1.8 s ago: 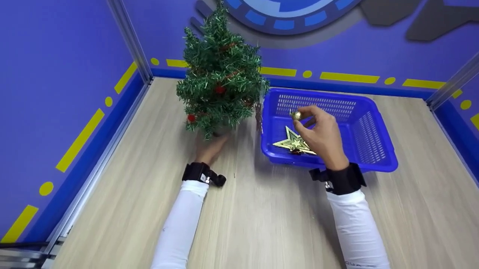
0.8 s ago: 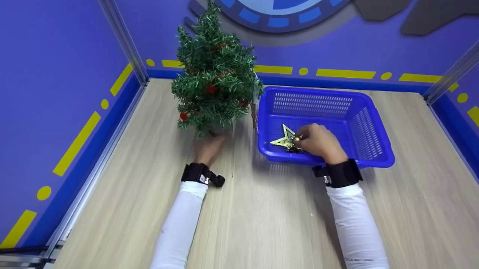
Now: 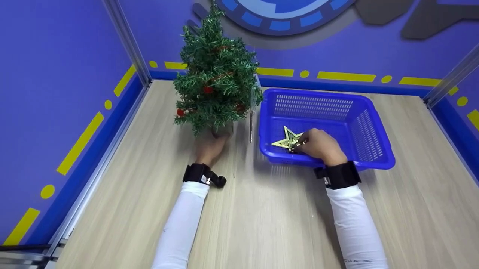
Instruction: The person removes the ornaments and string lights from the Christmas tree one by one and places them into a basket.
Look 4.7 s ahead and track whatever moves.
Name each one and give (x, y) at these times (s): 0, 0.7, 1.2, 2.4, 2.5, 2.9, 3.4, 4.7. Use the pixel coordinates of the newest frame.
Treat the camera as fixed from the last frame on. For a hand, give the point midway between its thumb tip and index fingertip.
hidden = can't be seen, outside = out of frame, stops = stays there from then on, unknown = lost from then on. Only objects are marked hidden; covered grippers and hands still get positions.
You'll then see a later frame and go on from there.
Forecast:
small green Christmas tree: (216, 77) (216, 77) (212, 78) (210, 77) (207, 78) stops
small gold ball ornament: (294, 146) hidden hidden hidden hidden hidden hidden (309, 117)
pink glitter snowflake ornament: (251, 125) (251, 125) (251, 125) (264, 118) (268, 116) (275, 104) (293, 101) (310, 110)
right hand: (298, 150) (283, 131) (259, 123) (265, 94) (266, 91) (273, 80) (284, 75) (302, 91)

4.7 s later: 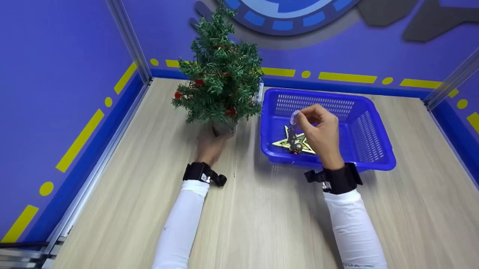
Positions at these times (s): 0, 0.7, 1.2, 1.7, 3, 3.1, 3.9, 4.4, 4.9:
red string lights with clear battery box: (259, 93) (259, 93) (259, 93) (259, 93) (271, 89) (272, 89) (290, 89) (292, 94) (288, 99)
right hand: (301, 117) (315, 138) (310, 133) (286, 106) (272, 89) (274, 87) (292, 86) (293, 91) (290, 97)

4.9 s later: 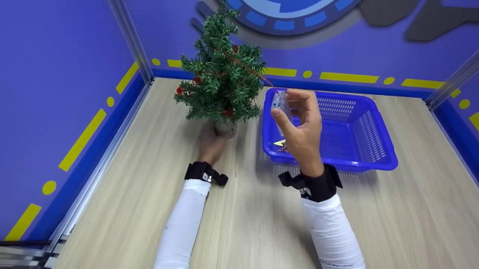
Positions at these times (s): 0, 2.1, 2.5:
red string lights with clear battery box: (280, 105) (291, 109) (296, 108)

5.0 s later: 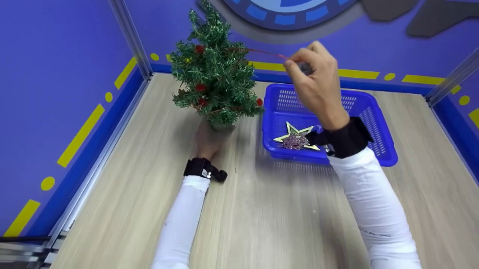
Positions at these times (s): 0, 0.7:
red string lights with clear battery box: (305, 69) (291, 50)
right hand: (290, 69) (271, 47)

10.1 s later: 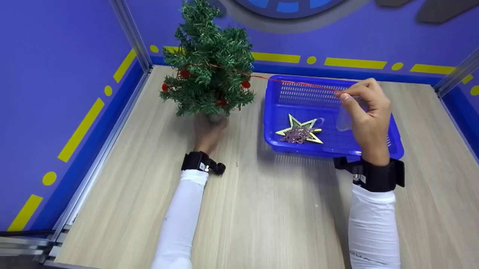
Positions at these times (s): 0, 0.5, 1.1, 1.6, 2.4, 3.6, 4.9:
small green Christmas tree: (210, 62) (210, 62) (210, 62) (214, 62) (217, 64) (218, 66) (219, 67)
red string lights with clear battery box: (346, 114) (355, 115) (352, 115) (347, 131) (331, 152) (289, 146) (251, 107)
right hand: (343, 98) (356, 96) (353, 98) (350, 111) (330, 135) (288, 156) (250, 114)

